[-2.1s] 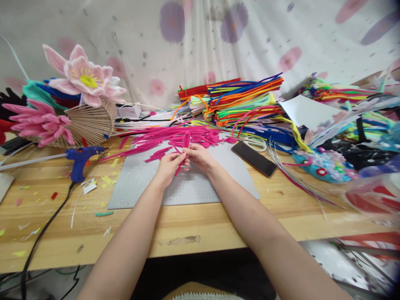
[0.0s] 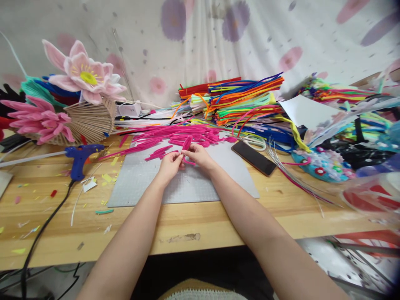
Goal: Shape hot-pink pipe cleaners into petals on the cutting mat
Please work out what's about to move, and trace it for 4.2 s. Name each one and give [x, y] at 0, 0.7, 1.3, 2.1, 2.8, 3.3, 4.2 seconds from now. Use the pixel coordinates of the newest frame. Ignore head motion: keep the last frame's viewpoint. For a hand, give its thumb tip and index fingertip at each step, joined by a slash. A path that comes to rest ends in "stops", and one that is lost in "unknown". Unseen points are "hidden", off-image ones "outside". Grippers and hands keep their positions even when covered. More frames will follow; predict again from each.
hot-pink pipe cleaner petal: [186, 146] [187, 146] [187, 147] [180, 141] [178, 142] [193, 156] [180, 156]
left hand: [187, 156]/[185, 158] [185, 157]/[183, 161] [187, 152]/[187, 157] [181, 150]/[179, 153] [175, 151]/[176, 151] [182, 161]/[184, 162] [179, 160]/[181, 159]
right hand: [180, 152]/[183, 153] [181, 154]/[185, 154] [186, 152]/[180, 151] [182, 152]/[181, 155] [180, 154]/[180, 156] [186, 152]/[186, 153] [185, 156]/[185, 161]

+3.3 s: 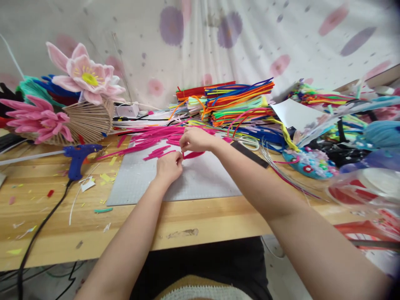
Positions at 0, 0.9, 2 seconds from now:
hot-pink pipe cleaner petal: [191, 155] [178, 156] [184, 147]
left hand: [180, 160]/[182, 161] [177, 159]/[179, 159] [174, 154]/[176, 154]

